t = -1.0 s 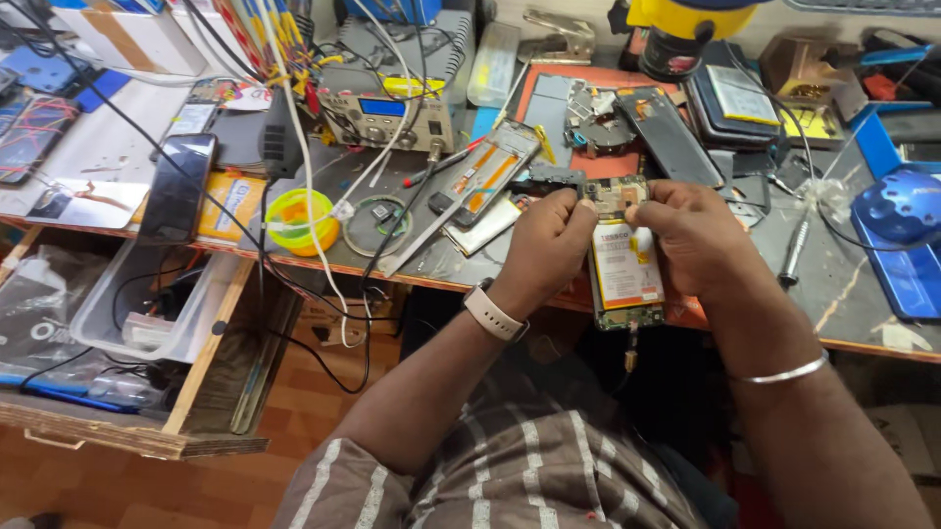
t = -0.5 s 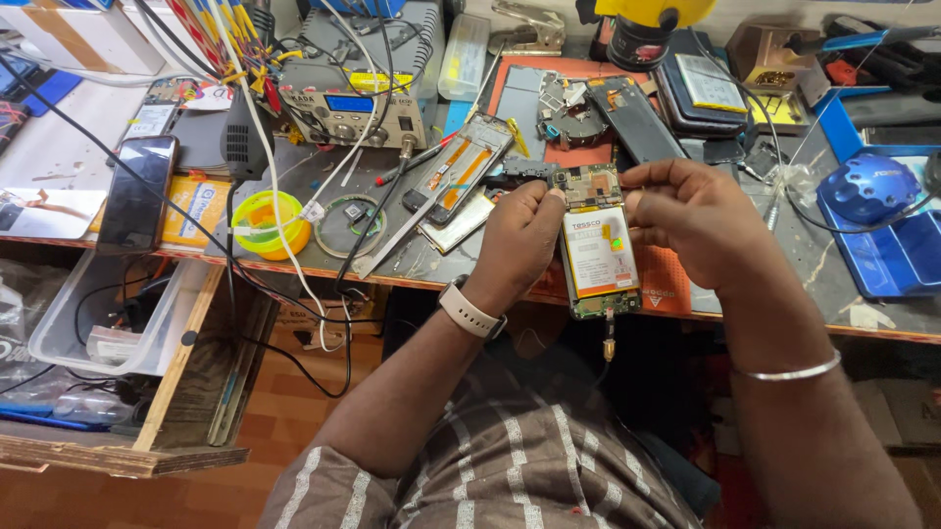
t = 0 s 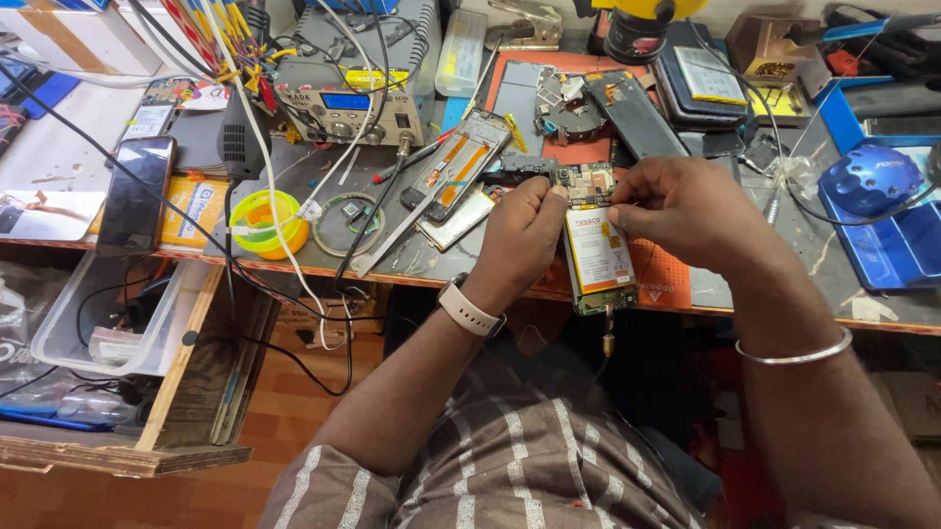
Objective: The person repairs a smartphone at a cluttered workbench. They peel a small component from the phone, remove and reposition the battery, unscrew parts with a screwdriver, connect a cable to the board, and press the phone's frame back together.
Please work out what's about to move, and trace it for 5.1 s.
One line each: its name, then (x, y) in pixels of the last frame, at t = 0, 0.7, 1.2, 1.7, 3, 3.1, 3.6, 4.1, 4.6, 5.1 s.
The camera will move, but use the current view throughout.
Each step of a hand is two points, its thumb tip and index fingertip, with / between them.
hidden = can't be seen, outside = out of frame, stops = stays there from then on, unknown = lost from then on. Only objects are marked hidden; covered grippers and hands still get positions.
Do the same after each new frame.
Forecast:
gray phone frame with orange flex cables: (462, 165) (462, 165) (462, 165) (462, 165) (462, 165) (462, 165) (462, 165) (462, 165) (463, 159) (478, 87)
left hand: (562, 188)/(553, 219) (563, 192)/(557, 221) (568, 193)/(555, 221) (568, 192)/(554, 221) (564, 193)/(557, 220) (563, 193)/(558, 220) (563, 194)/(559, 224) (568, 191)/(578, 221) (470, 207)/(419, 160) (491, 148)/(427, 98)
right hand: (611, 216)/(619, 207) (613, 217)/(618, 201) (615, 217)/(622, 205) (615, 217)/(623, 206) (621, 227)/(627, 205) (626, 228)/(621, 197) (622, 236)/(617, 213) (584, 282)/(611, 199) (596, 291)/(613, 198) (582, 263)/(613, 191)

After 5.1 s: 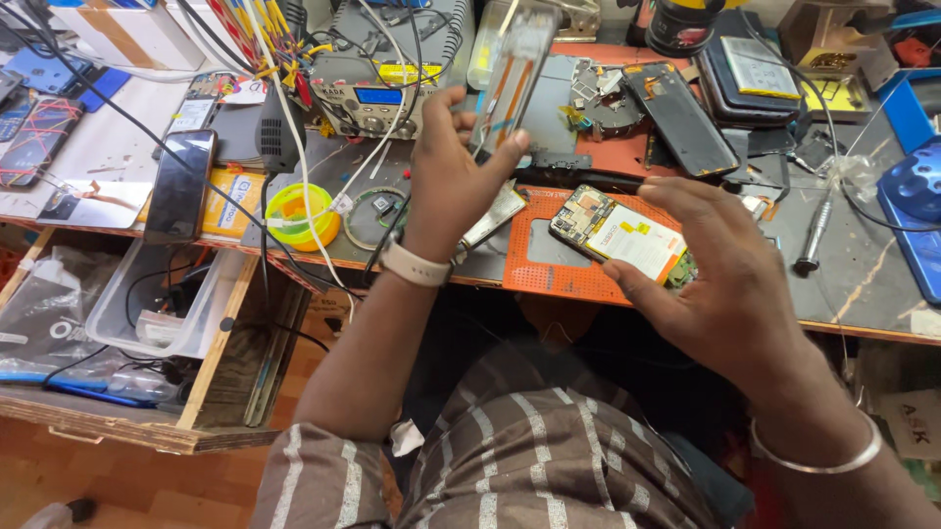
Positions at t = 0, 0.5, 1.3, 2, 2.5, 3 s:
gray phone frame with orange flex cables: (512, 81) (457, 37) (695, 262) (653, 299) (685, 331) (754, 317)
left hand: (523, 144)/(459, 93) (504, 38)/(488, 3) (632, 294)/(588, 243) (605, 254)/(590, 254) (622, 296)/(611, 290) (623, 284)/(605, 283)
right hand: (614, 266)/(650, 192) (621, 254)/(656, 181) (720, 308)/(725, 276) (646, 338)/(694, 270) (668, 365)/(711, 298) (742, 332)/(785, 267)

